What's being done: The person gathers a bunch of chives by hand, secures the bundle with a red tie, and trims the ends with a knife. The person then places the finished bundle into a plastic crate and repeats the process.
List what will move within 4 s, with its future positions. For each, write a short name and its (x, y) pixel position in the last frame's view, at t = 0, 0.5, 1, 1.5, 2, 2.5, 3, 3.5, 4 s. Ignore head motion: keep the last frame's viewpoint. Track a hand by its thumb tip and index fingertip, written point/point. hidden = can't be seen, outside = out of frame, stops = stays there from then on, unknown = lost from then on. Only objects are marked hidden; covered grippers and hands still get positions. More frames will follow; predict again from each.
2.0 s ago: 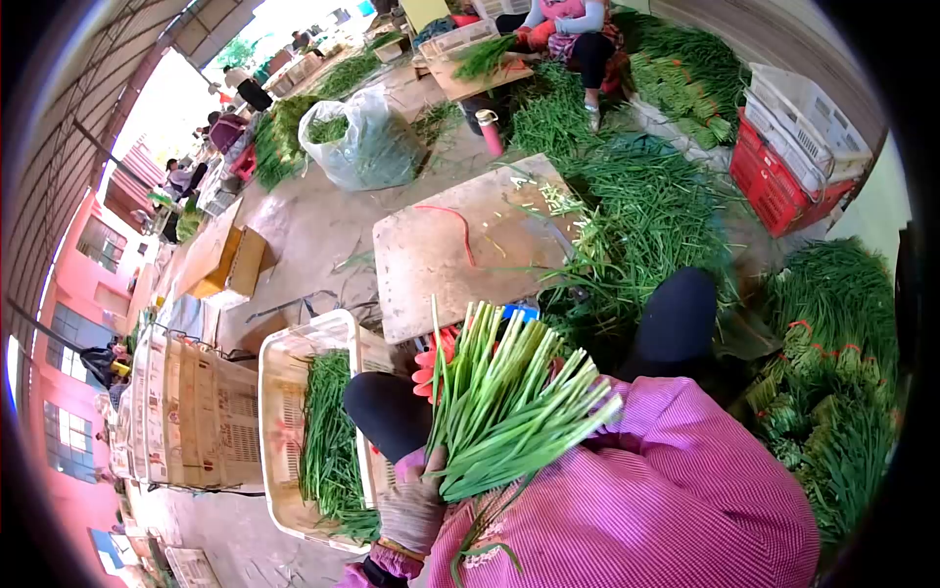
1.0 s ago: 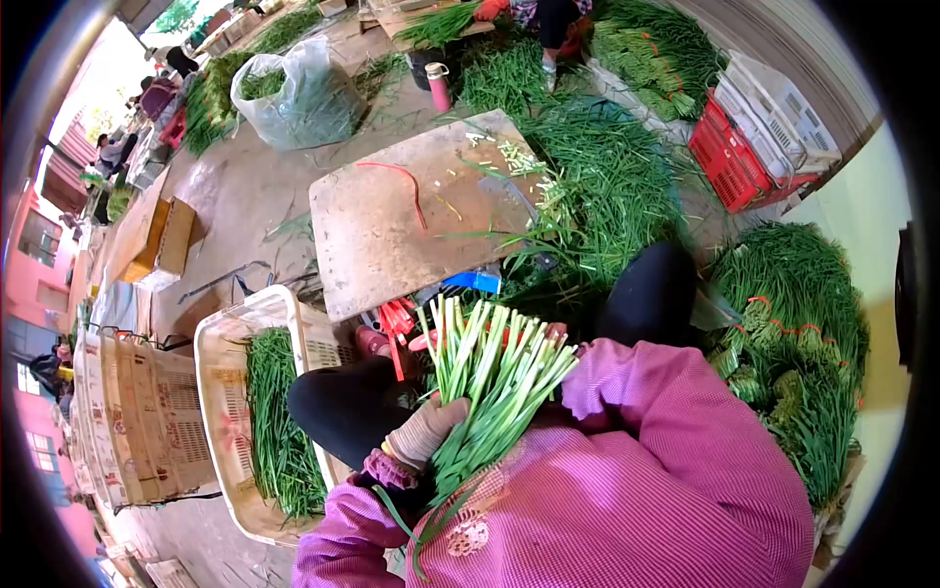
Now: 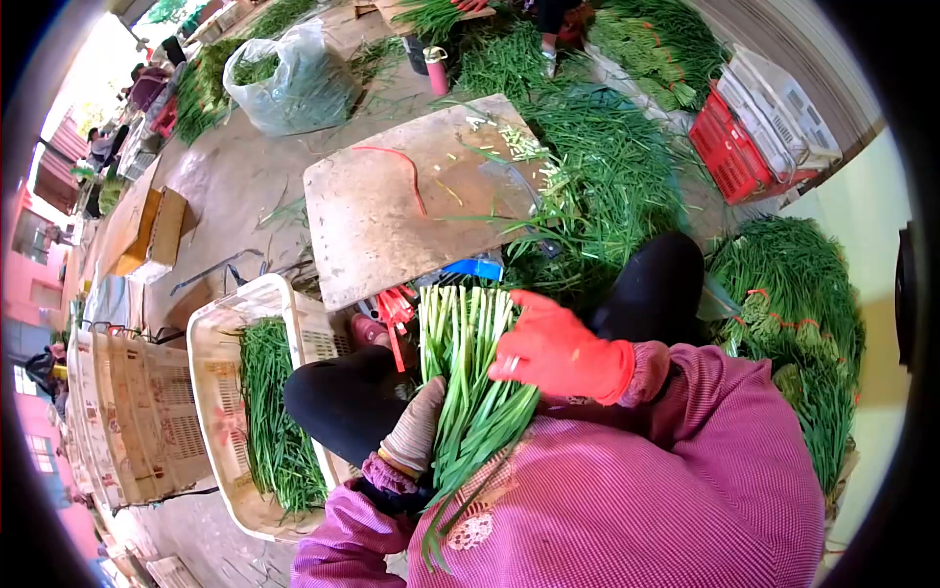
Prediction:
bunch of green chives: (470, 382) (482, 386) (480, 389) (478, 398) (488, 399) (488, 387) stops
left hand: (443, 374)/(474, 370) (459, 386)/(479, 370) (449, 377)/(481, 362) (446, 374)/(469, 355) (475, 398)/(476, 376) (466, 391)/(470, 374) (453, 389)/(471, 380) (500, 430)/(449, 361) (484, 415)/(469, 376)
right hand: (498, 366)/(511, 358) (498, 320)/(508, 315) (465, 356)/(460, 306) (461, 362)/(470, 325) (470, 344)/(470, 331) (617, 149)/(625, 125) (500, 252)/(510, 249) (523, 346)/(501, 284) (524, 328)/(512, 313)

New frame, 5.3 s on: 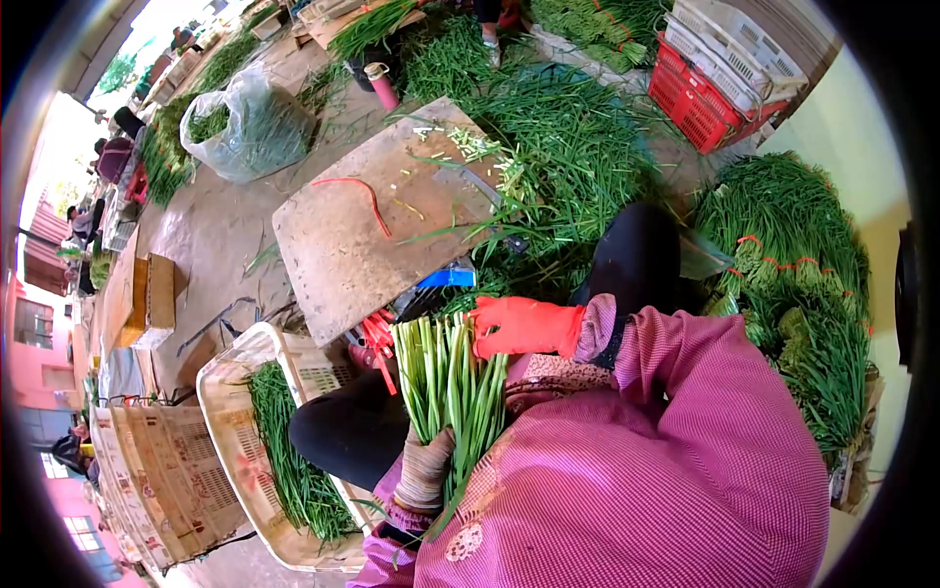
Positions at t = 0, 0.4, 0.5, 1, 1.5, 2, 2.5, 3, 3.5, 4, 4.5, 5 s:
bunch of green chives: (455, 400) (454, 398) (449, 401) (461, 400) (465, 396) (458, 400) (469, 387) (449, 158) (397, 262) (419, 319) (431, 347) (329, 354)
left hand: (455, 425)/(443, 395) (448, 424)/(444, 400) (447, 424)/(442, 400) (462, 429)/(446, 396) (462, 430)/(441, 391) (413, 416)/(405, 375) (450, 413)/(409, 375) (294, 419)/(265, 385) (386, 269)/(278, 241) (313, 337)/(344, 305) (337, 326)/(362, 286) (212, 357)/(223, 338)
right hand: (478, 345)/(483, 339) (530, 256)/(517, 243) (514, 289)/(502, 283) (498, 363)/(511, 375) (508, 325)/(495, 307) (433, 343)/(401, 333) (401, 348)/(388, 343) (366, 25)/(360, 25) (198, 260)/(214, 225) (291, 330)/(251, 304) (344, 314)/(321, 283) (450, 298)/(478, 287)

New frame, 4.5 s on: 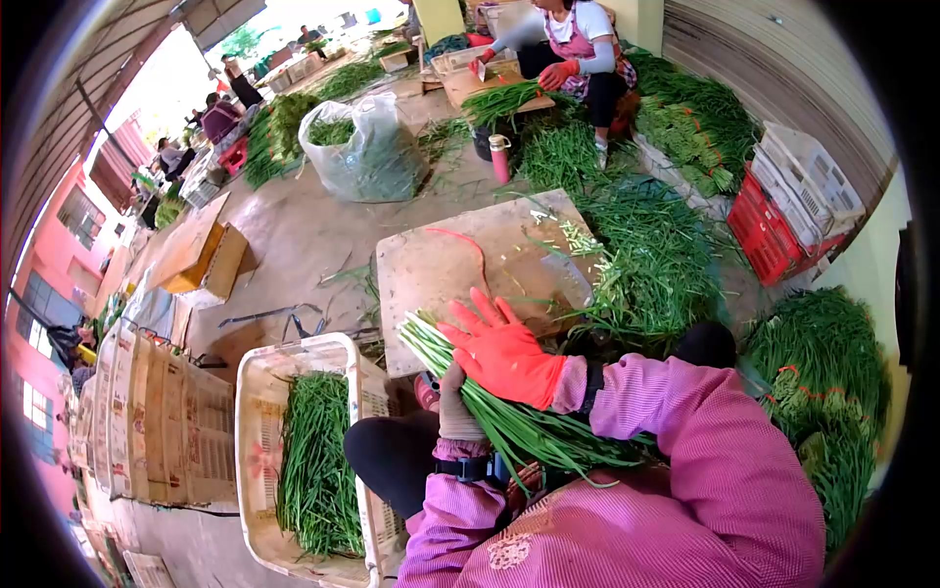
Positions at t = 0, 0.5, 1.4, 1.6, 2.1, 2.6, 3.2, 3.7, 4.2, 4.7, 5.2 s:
bunch of green chives: (499, 409) (400, 385) (432, 305) (443, 315) (442, 315) (440, 303) (450, 291) stops
bunch of green chives: hidden hidden hidden hidden hidden hidden hidden (308, 464) (312, 480) (305, 484) (314, 475)
left hand: (454, 359)/(476, 334) (310, 343)/(325, 331) (474, 266)/(477, 244) (488, 277)/(494, 256) (496, 287)/(490, 260) (484, 299)/(457, 247) (307, 535)/(269, 525) (307, 502)/(276, 490) (326, 508)/(306, 505) (310, 509)/(285, 517) (323, 521)/(305, 516)
right hand: (461, 351)/(448, 318) (541, 368)/(565, 366) (495, 310)/(498, 323) (504, 317)/(507, 330) (505, 314)/(509, 331) (504, 257)/(508, 263) (471, 307)/(473, 308) (456, 328)/(456, 328) (438, 350)/(440, 352) (432, 352)/(432, 355) (399, 368)/(404, 377)

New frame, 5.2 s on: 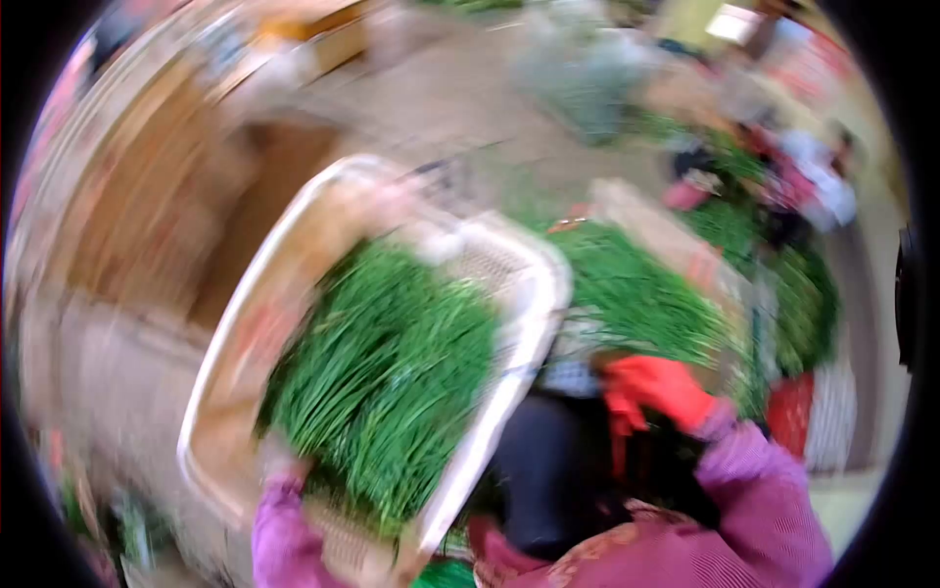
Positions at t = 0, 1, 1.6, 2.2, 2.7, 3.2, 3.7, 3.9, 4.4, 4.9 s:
bunch of green chives: (331, 375) (306, 378) (344, 381) (350, 380) (340, 376) (342, 368) (319, 379) (438, 306) (830, 202) (825, 244)
left hand: (314, 447)/(286, 423) (310, 435)/(310, 431) (319, 403)/(356, 429) (344, 440)/(358, 443) (368, 444)/(368, 446) (386, 451)/(332, 432) (370, 457)/(331, 433) (382, 462)/(323, 435) (363, 447)/(301, 421) (374, 458)/(316, 439)
right hand: (629, 368)/(616, 377) (344, 418)/(381, 433) (330, 431)/(356, 433) (358, 425)/(367, 424) (349, 443)/(360, 430) (361, 413)/(363, 412) (418, 426)/(384, 432) (612, 436)/(538, 448) (830, 238)/(810, 226) (824, 247)/(814, 239)

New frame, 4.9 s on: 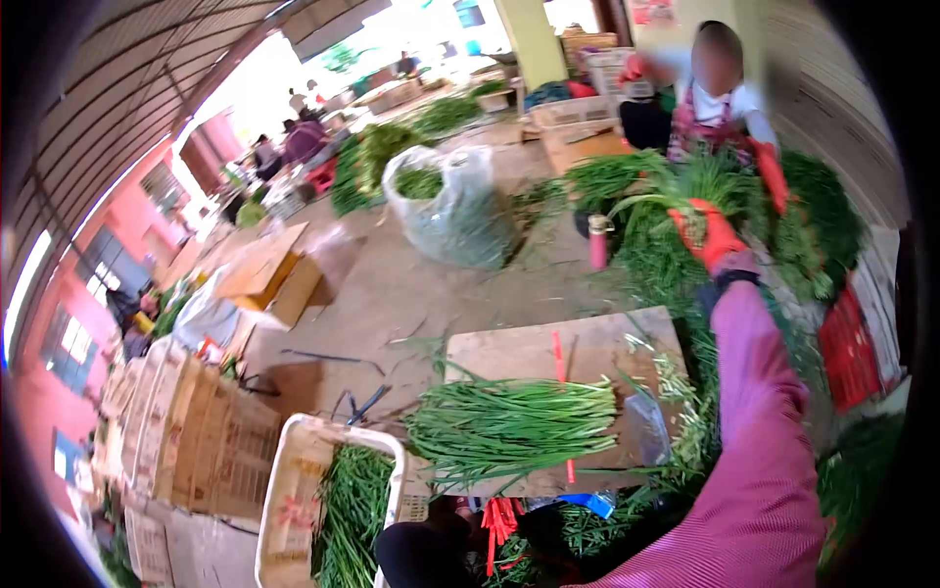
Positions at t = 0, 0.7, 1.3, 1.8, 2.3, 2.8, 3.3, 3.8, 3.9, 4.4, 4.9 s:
bunch of green chives: (693, 191) (711, 182) hidden hidden hidden hidden hidden hidden hidden hidden hidden
bunch of green chives: hidden hidden hidden hidden (361, 549) (370, 552) (370, 553) (367, 552) (367, 554) (360, 548) (339, 566)
left hand: (345, 573)/(318, 566) outside (359, 569)/(320, 569) (347, 580)/(334, 563) outside/(348, 572) outside/(360, 577) (375, 587)/(364, 575) outside/(352, 578) outside/(358, 581) outside/(355, 577) (345, 585)/(351, 585)
right hand: (692, 197)/(678, 201) (713, 196)/(699, 190) (552, 390)/(549, 393) (531, 455)/(536, 455) (516, 474)/(522, 474) (517, 482)/(522, 483) (517, 487)/(522, 487) (513, 489)/(517, 490) (515, 490)/(519, 490) (517, 496)/(522, 497) (457, 488)/(462, 489)

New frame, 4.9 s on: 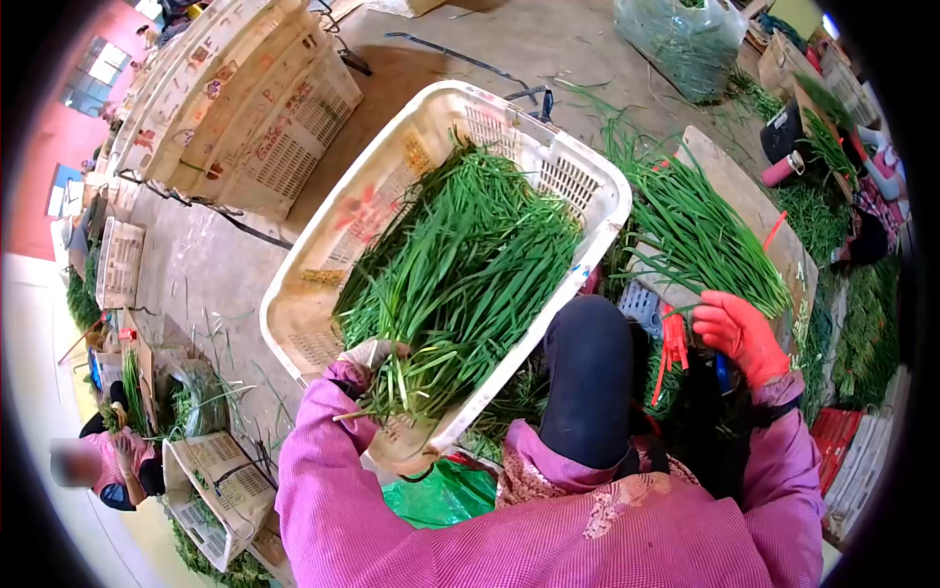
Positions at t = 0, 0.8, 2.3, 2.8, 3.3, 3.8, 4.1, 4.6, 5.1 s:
bunch of green chives: (404, 316) (421, 302) (440, 312) (423, 317) (858, 177) (830, 353) (813, 382) (811, 389) (812, 406)
left hand: (404, 348)/(406, 348) (421, 334)/(437, 339) (420, 355)/(436, 351) (417, 369)/(415, 375) (432, 331)/(402, 294) (798, 436)/(794, 422) (775, 446)/(774, 427) (770, 443)/(769, 429) (777, 466)/(777, 447)
right hand: (731, 293)/(709, 294) (409, 355)/(432, 344) (451, 353)/(443, 360) (440, 362)/(422, 372) (824, 410)/(761, 336) (761, 435)/(810, 410) (748, 455)/(797, 440) (753, 462)/(795, 446) (808, 472)/(831, 439)

